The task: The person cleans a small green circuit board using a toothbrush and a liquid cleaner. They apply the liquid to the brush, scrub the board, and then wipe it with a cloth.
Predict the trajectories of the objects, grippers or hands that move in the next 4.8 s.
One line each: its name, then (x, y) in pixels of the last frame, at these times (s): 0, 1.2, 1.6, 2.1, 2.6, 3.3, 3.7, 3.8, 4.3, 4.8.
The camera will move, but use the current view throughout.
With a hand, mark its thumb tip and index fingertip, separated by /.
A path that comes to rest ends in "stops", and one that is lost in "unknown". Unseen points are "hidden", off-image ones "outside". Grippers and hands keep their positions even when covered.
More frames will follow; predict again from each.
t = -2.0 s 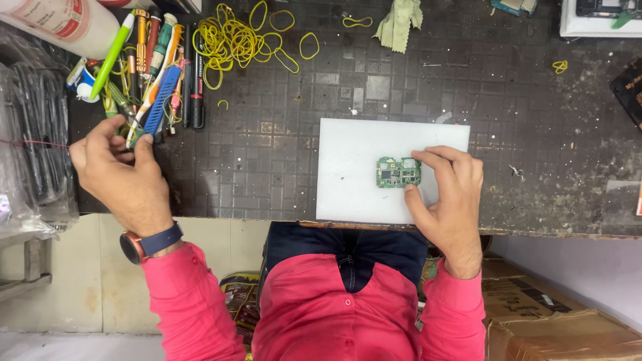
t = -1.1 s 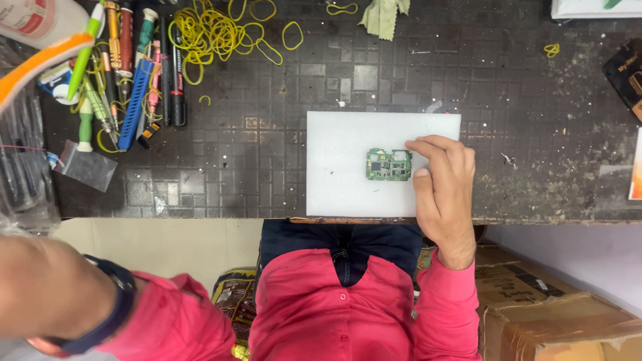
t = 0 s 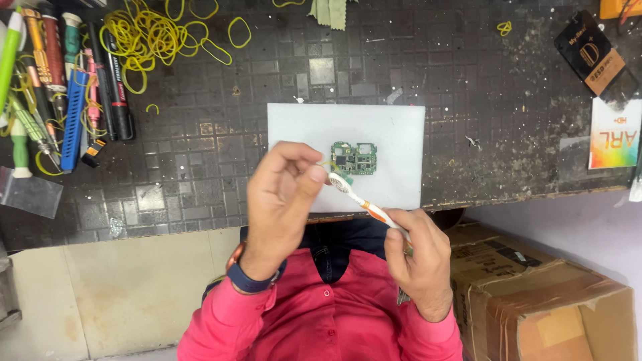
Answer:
orange and white toothbrush: (373, 210) (415, 194) (416, 187) (424, 176) (426, 175) (407, 198) (447, 179) (435, 179) (416, 197) (383, 165)
small green circuit board: (354, 158) (354, 158) (354, 158) (354, 158) (354, 163) (339, 138) (340, 150) (341, 151) (353, 142) (354, 145)
left hand: (320, 172)/(318, 158) (197, 41)/outside (155, 36)/(150, 24) (315, 119)/(311, 105) (362, 173)/(349, 153) (348, 135)/(350, 115) (348, 149)/(349, 128) (352, 147)/(353, 127) (359, 141)/(364, 120) (361, 144)/(369, 123)
right hand: (391, 225)/(389, 211) (417, 210)/(412, 201) (419, 202)/(413, 194) (426, 197)/(418, 187) (420, 190)/(414, 185) (407, 203)/(406, 187) (409, 192)/(441, 167) (409, 189)/(441, 163) (411, 203)/(422, 173) (386, 202)/(388, 156)

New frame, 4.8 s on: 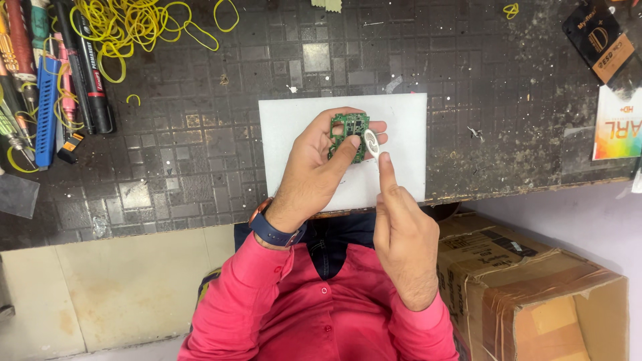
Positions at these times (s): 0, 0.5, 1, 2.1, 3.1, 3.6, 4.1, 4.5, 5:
orange and white toothbrush: (379, 160) (377, 155) (374, 152) (369, 147) (364, 159) (364, 164) (367, 139) (363, 158) (358, 161)
small green circuit board: (349, 137) (352, 137) (349, 133) (342, 130) (338, 129) (336, 127) (347, 134) (340, 131) (334, 131)
left hand: (356, 138)/(364, 115) (353, 138)/(365, 115) (351, 135)/(360, 114) (348, 131)/(356, 110) (345, 127)/(352, 104) (342, 124)/(350, 102) (350, 133)/(363, 115) (344, 129)/(357, 107) (338, 130)/(348, 105)
right hand: (383, 199)/(385, 151) (379, 198)/(384, 149) (378, 198)/(382, 150) (373, 195)/(380, 145) (366, 204)/(375, 155) (366, 208)/(375, 161) (369, 183)/(379, 132) (366, 201)/(373, 153) (361, 205)/(369, 156)

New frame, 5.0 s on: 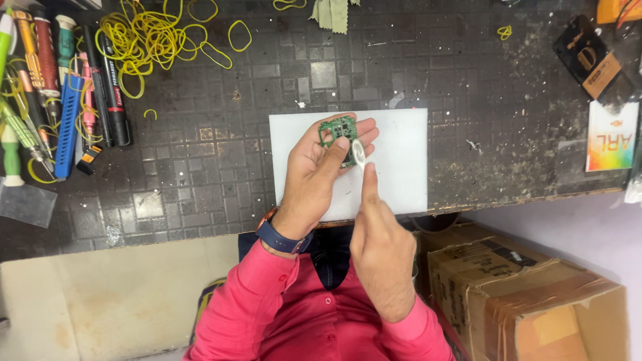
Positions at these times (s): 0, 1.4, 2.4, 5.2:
orange and white toothbrush: (363, 168) (367, 184) (383, 192) (497, 102)
small green circuit board: (338, 140) (344, 144) (354, 144) (360, 169)
left hand: (344, 139)/(354, 116) (348, 138)/(361, 121) (362, 143)/(361, 123) unknown
right hand: (366, 211)/(373, 164) (367, 227)/(375, 179) (384, 230)/(393, 186) (446, 160)/(473, 132)

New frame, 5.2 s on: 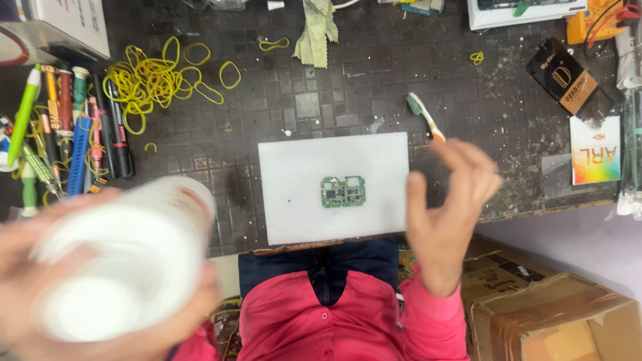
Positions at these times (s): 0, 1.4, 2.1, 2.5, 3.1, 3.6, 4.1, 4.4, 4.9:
orange and white toothbrush: (434, 130) (434, 130) (537, 158) (330, 203) (296, 245) (334, 270) (334, 271) (330, 272) (327, 269)
white bottle of board cleaner: hidden (305, 298) (320, 300) (348, 287) (424, 269) (445, 163) (467, 151) stops
right hand: (414, 180)/(434, 153) (439, 178)/(453, 164) (522, 212)/(512, 197) (382, 260)/(364, 239) (389, 298)/(414, 242) (413, 164)/(456, 146) (436, 160)/(455, 155) (439, 162)/(454, 152) (459, 163)/(440, 159)

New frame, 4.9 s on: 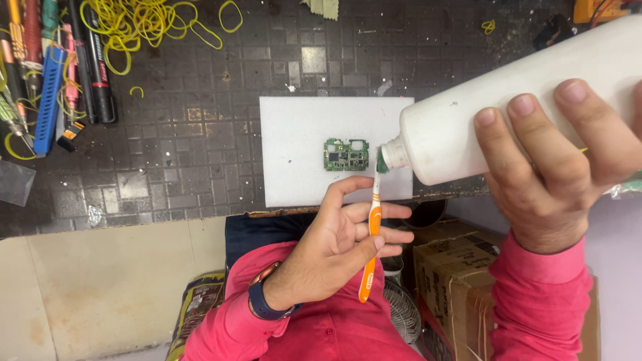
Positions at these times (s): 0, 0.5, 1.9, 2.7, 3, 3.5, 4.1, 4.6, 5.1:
orange and white toothbrush: (374, 221) (377, 217) (390, 221) (390, 224) (386, 226) (379, 234) (362, 217) (340, 215) (331, 220)
white bottle of board cleaner: (527, 105) (508, 104) (473, 112) (471, 102) (509, 62) (328, 5) outside outside outside
left hand: (378, 237)/(375, 180) (381, 233)/(379, 175) (393, 239)/(391, 178) (392, 242)/(390, 177) (389, 247)/(386, 182) (384, 253)/(380, 194) (367, 239)/(360, 184) (346, 236)/(333, 178) (341, 239)/(327, 192)
right hand: (493, 128)/(483, 118) (511, 123)/(491, 119) (499, 122)/(470, 71) (492, 120)/(476, 65) (459, 102)/(492, 37) unknown

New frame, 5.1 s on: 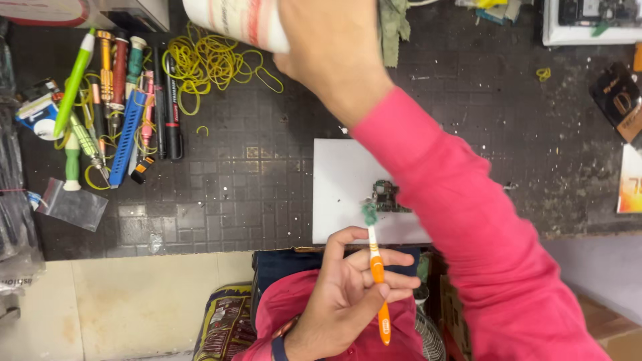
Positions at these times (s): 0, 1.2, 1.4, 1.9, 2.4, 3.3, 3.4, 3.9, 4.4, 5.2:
orange and white toothbrush: (376, 269) (394, 262) (398, 263) (398, 261) (394, 251) (404, 260) (398, 254) (416, 250) (409, 250) (440, 263)
white bottle of board cleaner: (246, 18) (517, 64) (517, 64) (517, 64) (517, 64) (517, 64) (517, 64) hidden hidden hidden
left hand: (383, 286)/(371, 237) (397, 278)/(391, 229) (403, 278)/(396, 230) (404, 277)/(393, 227) (402, 267)/(390, 223) (384, 221)/(398, 185) (384, 219)/(396, 187) (384, 216)/(389, 188) (385, 214)/(389, 188) (409, 205)/(402, 192)
right hand: (287, 48)/(300, 15) (593, 111)/(635, 80) outside (609, 47)/outside (575, 104)/(623, 92) (419, 274)/(411, 265) (414, 268)/(407, 268) (424, 271)/(422, 247) (426, 269)/(421, 247) (439, 281)/(453, 250)

